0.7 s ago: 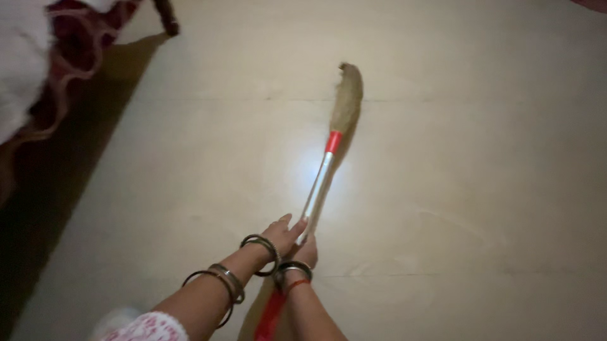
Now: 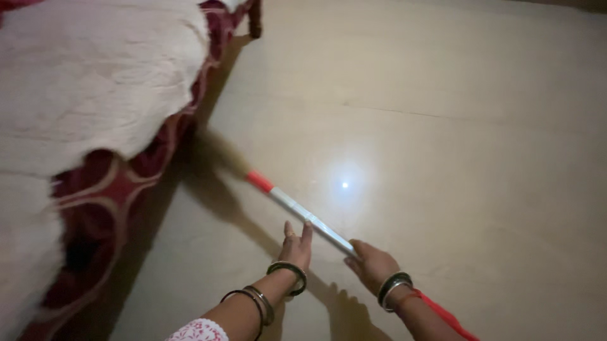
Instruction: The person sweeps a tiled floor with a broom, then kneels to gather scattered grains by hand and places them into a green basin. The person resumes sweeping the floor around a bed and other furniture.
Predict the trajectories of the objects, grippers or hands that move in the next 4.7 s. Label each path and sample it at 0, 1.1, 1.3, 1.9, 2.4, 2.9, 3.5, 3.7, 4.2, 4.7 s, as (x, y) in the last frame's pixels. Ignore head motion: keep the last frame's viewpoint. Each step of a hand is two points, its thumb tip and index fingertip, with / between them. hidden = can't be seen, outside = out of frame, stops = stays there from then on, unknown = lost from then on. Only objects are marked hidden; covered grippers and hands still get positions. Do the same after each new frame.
grass broom with silver and red handle: (289, 203) (426, 201) (361, 193) (210, 244) (330, 185) (302, 153) (230, 155) (246, 142) (205, 173) (238, 127)
left hand: (310, 218)/(282, 219) (337, 250)/(322, 253) (351, 292)/(335, 297) (287, 292)/(277, 283) (295, 251)/(283, 237) (307, 271)/(301, 276) (290, 233)/(278, 228) (291, 228)/(283, 208) (276, 204)/(285, 187) (257, 195)/(265, 176)
right hand: (346, 258)/(349, 247) (422, 244)/(433, 258) (400, 252)/(412, 258) (262, 258)/(276, 250) (333, 220)/(339, 239) (291, 203)/(299, 201) (256, 221)/(265, 225) (274, 199)/(284, 202) (276, 193)/(278, 184) (283, 166)/(295, 164)

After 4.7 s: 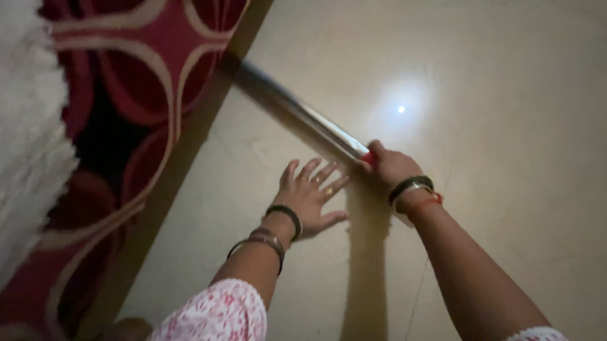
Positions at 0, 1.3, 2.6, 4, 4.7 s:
grass broom with silver and red handle: (283, 98) (407, 51) (419, 86) (447, 100) (445, 100)
left hand: (344, 214)/(342, 177) (342, 237)/(337, 197) (341, 165)/(323, 147) (368, 172)/(354, 201) (348, 171)/(335, 198)
right hand: (360, 158)/(370, 149) (390, 146)/(399, 148) (450, 176)/(458, 177) (382, 137)/(386, 145) (371, 142)/(379, 147)

